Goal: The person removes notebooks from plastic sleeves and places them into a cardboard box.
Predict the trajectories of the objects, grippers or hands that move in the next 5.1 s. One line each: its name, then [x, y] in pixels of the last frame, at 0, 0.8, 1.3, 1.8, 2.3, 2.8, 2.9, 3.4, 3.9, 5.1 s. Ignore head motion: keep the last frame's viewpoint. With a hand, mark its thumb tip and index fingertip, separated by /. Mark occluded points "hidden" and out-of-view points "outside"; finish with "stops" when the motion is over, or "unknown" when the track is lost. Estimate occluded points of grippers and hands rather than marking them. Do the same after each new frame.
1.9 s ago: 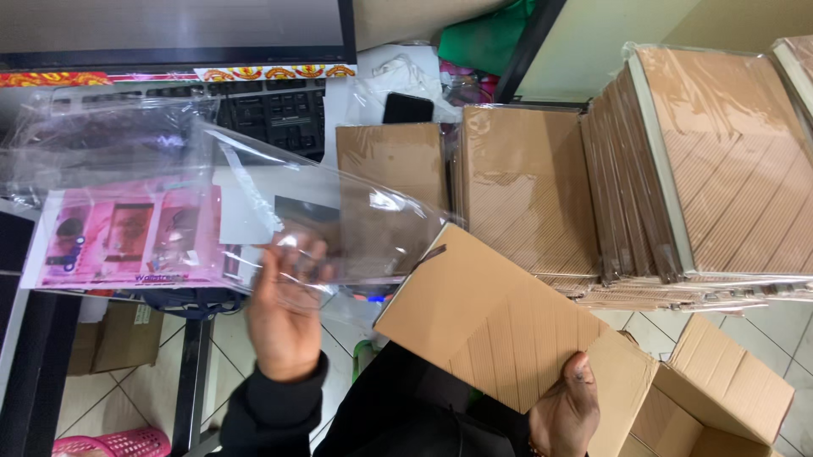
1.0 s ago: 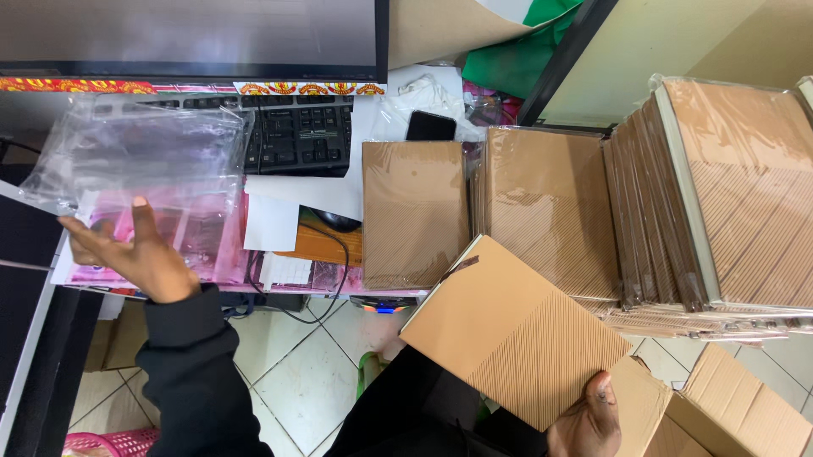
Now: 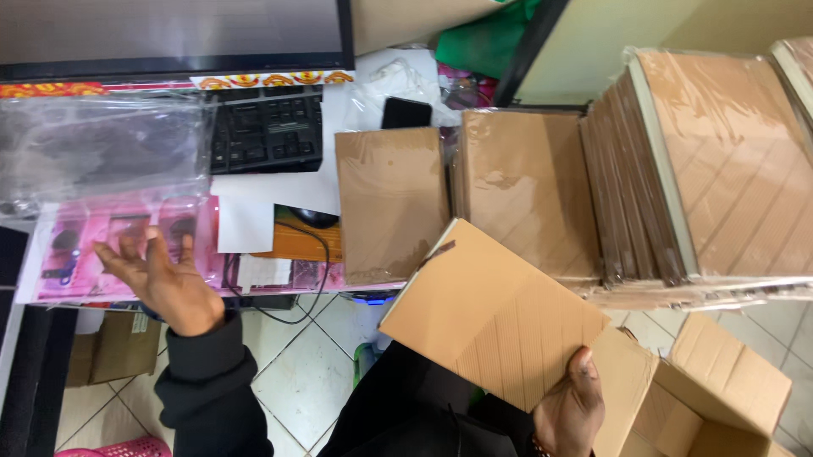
tan striped notebook: [492, 315] [503, 331] [418, 203] [443, 238] [450, 244] [430, 234] [430, 232] [465, 254] [499, 279] [516, 334]
left hand: [153, 231]/[93, 246] [483, 341]/[501, 327] [373, 250]/[372, 208] [388, 254]/[402, 234] [388, 257]/[407, 250] [372, 251]/[401, 234] [374, 250]/[402, 234] [429, 273]/[419, 224] [458, 349]/[452, 270] [475, 350]/[466, 313]
right hand: [588, 351]/[573, 320] [595, 409]/[570, 364] [523, 378]/[556, 320] [496, 339]/[497, 346] [520, 344]/[518, 361] [460, 390]/[453, 397] [449, 395]/[439, 403] [561, 362]/[552, 384] [535, 348]/[531, 308] [546, 393]/[542, 355]

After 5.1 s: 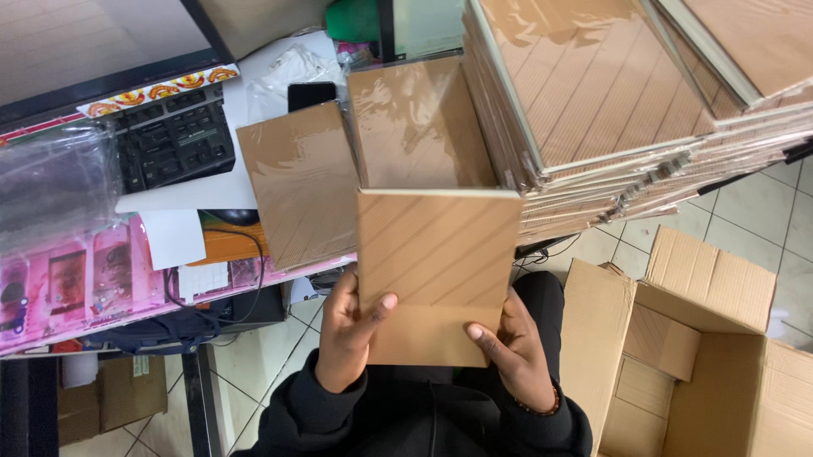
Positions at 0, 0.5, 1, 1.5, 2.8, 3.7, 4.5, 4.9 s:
tan striped notebook: [434, 277] [457, 329] [427, 337] [474, 342] [707, 364] [685, 384] [652, 335] [645, 334]
left hand: [389, 299]/[384, 268] [387, 288]/[416, 267] [398, 286]/[438, 277] [426, 305]/[452, 292] [661, 364]/[650, 344] [650, 370]/[642, 348] [616, 351]/[612, 330] [619, 330]/[600, 318]
right hand: [473, 325]/[471, 292] [517, 365]/[484, 306] [527, 337]/[471, 311] [529, 365]/[492, 341] [697, 393]/[682, 391] [669, 405]/[667, 403] [619, 349]/[627, 352] [615, 350]/[621, 356]

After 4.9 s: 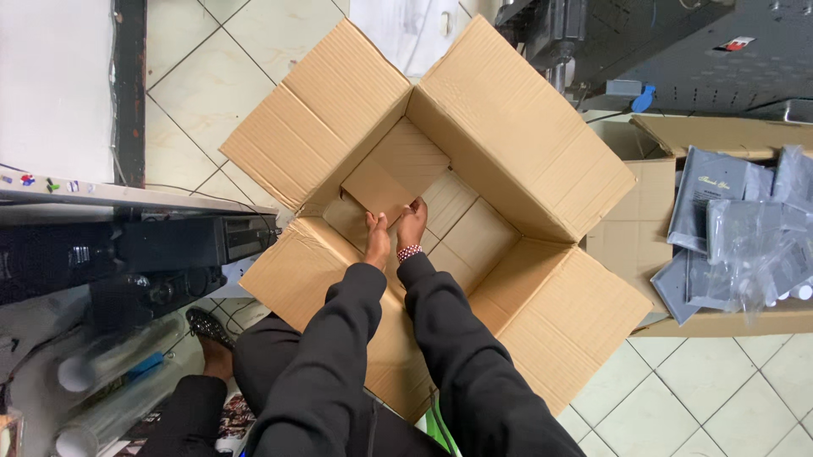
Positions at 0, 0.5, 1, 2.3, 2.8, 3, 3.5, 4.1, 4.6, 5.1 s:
left hand: [379, 211]/[364, 212] [368, 220]/[372, 221] [317, 353]/[356, 311] outside outside outside outside unknown
right hand: [406, 207]/[417, 197] [405, 208]/[426, 199] [384, 276]/[390, 231] outside outside outside outside unknown

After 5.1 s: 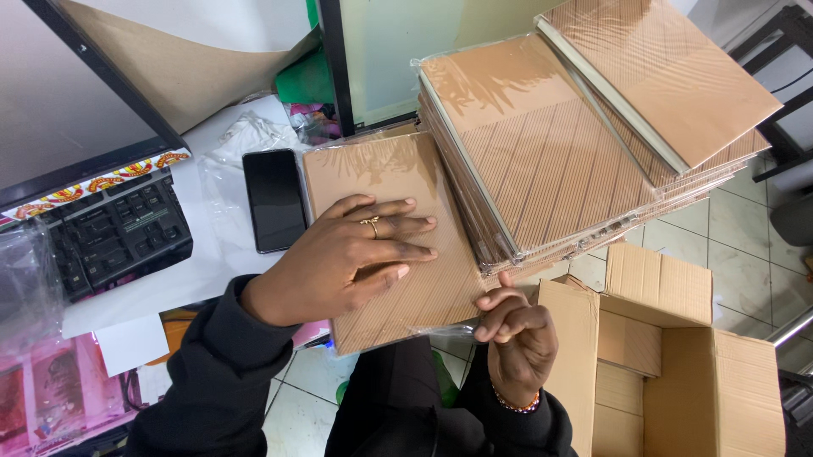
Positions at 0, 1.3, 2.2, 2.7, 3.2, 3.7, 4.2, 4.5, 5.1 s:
tan striped notebook: [391, 244] [392, 284] [379, 302] [377, 318] [396, 313] [410, 336] stops
clear plastic sleeve: [391, 244] [392, 284] [374, 301] [372, 315] [390, 311] [403, 334] [407, 333] [403, 339] [401, 335]
left hand: [404, 269]/[437, 259] [435, 331]/[449, 285] [265, 297]/[290, 293] [241, 338]/[266, 311] [258, 333]/[259, 313] [298, 318]/[276, 350] [298, 239]/[324, 231] [333, 227]/[323, 244] [323, 223]/[316, 234]
right hand: [497, 319]/[507, 340] [453, 371]/[460, 400] [481, 354]/[495, 307] [468, 359]/[465, 341] [492, 353]/[483, 331] [509, 353]/[491, 338] [520, 338]/[520, 382] [518, 340]/[526, 400] [517, 345]/[493, 325]

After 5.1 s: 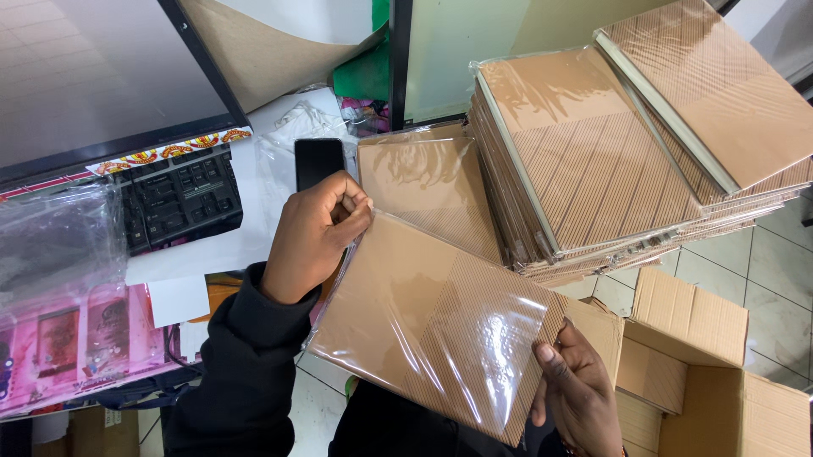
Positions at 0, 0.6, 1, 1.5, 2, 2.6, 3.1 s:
tan striped notebook: [440, 326] [441, 313] [439, 316] [451, 327] [439, 319] [506, 351] [530, 365]
clear plastic sleeve: [429, 321] [430, 308] [427, 310] [412, 303] [395, 285] [348, 253] [356, 250]
left hand: [369, 206]/[362, 216] [300, 301]/[318, 318] [309, 300]/[300, 335] [281, 290]/[292, 318] [318, 280]/[323, 318] [258, 232]/[272, 262] [326, 276]/[317, 255]
right hand: [541, 346]/[518, 325] [543, 337]/[527, 372] [538, 340]/[539, 391] [546, 356]/[542, 316] [533, 359]/[529, 392] [605, 399]/[621, 429] [635, 419]/[640, 439]

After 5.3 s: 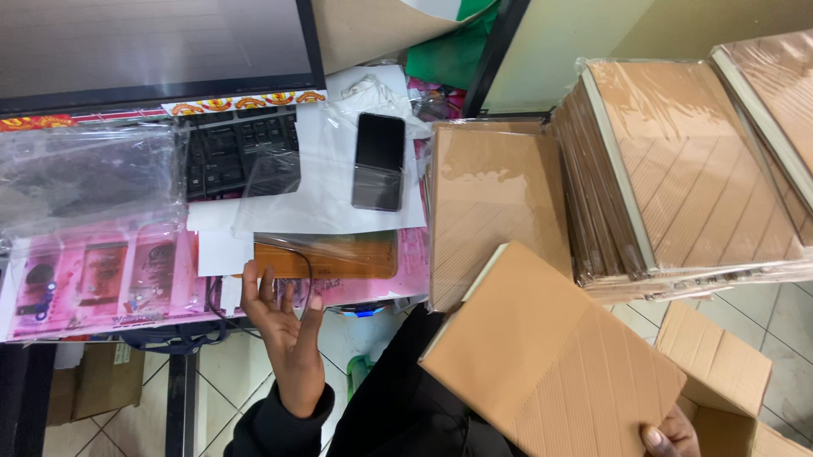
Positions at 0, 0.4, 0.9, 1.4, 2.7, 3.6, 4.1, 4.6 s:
tan striped notebook: [553, 362] [507, 353] [465, 333] [476, 322] [491, 317] [478, 307] [461, 297] [485, 302]
left hand: [314, 299]/[255, 266] [407, 334]/[422, 295] [366, 289]/[361, 248] [456, 362]/[479, 337] [519, 452]/[502, 350] [412, 396]/[415, 323] [400, 347]/[383, 283] [439, 383]/[461, 330]
right hand: [648, 433]/[653, 454] [596, 414]/[618, 437] [534, 426]/[527, 395] [516, 418]/[512, 371] [556, 379]/[524, 339] [526, 363]/[509, 318] [524, 363]/[510, 325] [541, 369]/[504, 329]

